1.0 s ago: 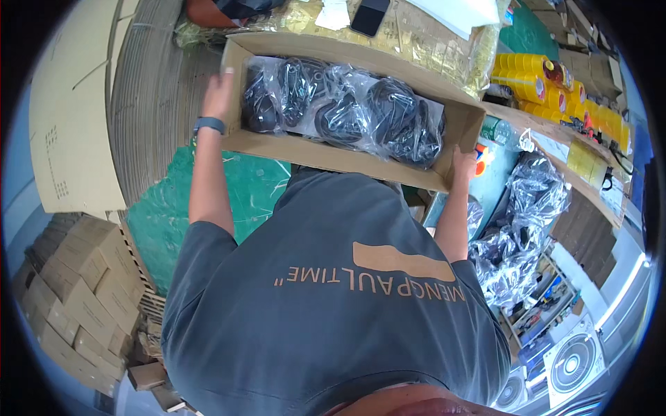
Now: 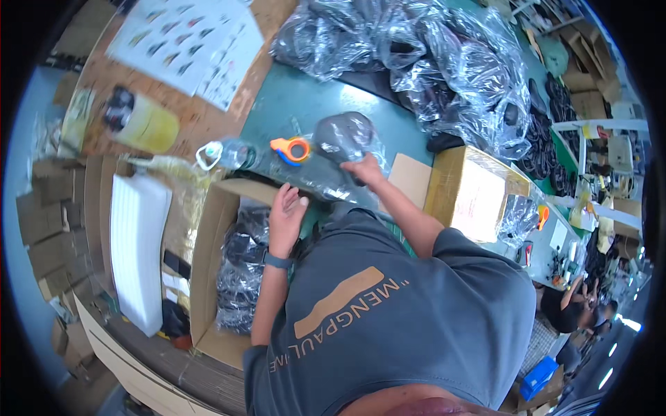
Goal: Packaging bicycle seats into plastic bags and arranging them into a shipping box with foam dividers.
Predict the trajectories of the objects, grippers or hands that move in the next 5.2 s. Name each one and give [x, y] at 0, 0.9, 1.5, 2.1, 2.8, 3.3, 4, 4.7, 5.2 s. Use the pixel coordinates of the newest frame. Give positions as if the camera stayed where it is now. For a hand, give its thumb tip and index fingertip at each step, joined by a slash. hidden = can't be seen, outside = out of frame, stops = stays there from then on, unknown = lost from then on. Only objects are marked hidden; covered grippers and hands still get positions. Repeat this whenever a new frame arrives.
bicycle seat in plastic bag: [347, 142] [257, 205] [222, 310] [232, 311] [226, 317] stops
bicycle seat in plastic bag: hidden [433, 91] [226, 271] [245, 292] [240, 301] stops
bicycle seat in plastic bag: [425, 92] hidden hidden hidden [420, 82] [403, 111] [344, 159] [242, 244] [238, 269]
bicycle seat in plastic bag: [473, 73] [473, 73] [473, 73] [473, 73] [473, 73] [473, 73] [464, 73] [323, 143] [264, 260]
left hand: [304, 200]/[290, 184] [289, 225]/[273, 208] [236, 316]/[233, 322] [242, 312]/[233, 318] [267, 224]/[245, 208] [348, 167]/[332, 153] [345, 183]/[340, 178] [259, 267]/[251, 259] [265, 277]/[255, 281]
right hand: [342, 165]/[359, 158] [438, 67]/[456, 56] [229, 269]/[210, 265] [231, 288]/[221, 296] [423, 110]/[436, 98] [393, 134]/[424, 126] [438, 74]/[480, 81] [344, 159]/[336, 138] [252, 259]/[251, 261]

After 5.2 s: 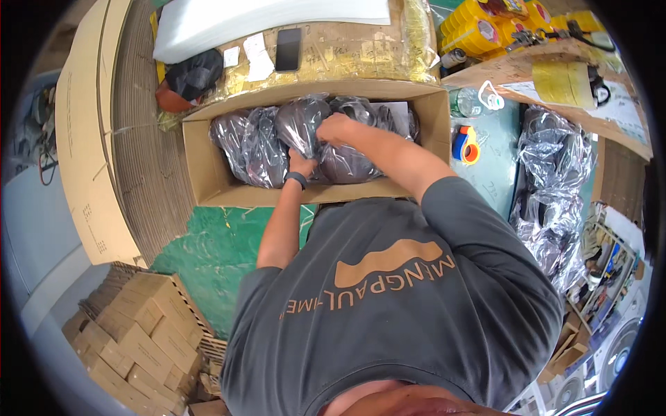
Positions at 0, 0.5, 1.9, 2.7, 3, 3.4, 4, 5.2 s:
long cardboard shipping box: [315, 144] [315, 144] [315, 144] [315, 144] [309, 141] [315, 137] [307, 131] [309, 136]
bicycle seat in plastic bag: hidden hidden [495, 189] [389, 120] stops
left hand: [315, 159]/[298, 148] [305, 146]/[276, 131] [403, 201]/[411, 180] [187, 168]/[180, 165] [208, 136]/[215, 135] [242, 127]/[219, 127] [254, 152]/[237, 116] [269, 125]/[246, 115]
right hand: [345, 145]/[337, 141] [511, 210]/[529, 215] [491, 230]/[486, 221] [449, 108]/[469, 103] [367, 118]/[395, 99] [372, 130]/[396, 106] [373, 144]/[385, 104] [320, 122]/[312, 98]

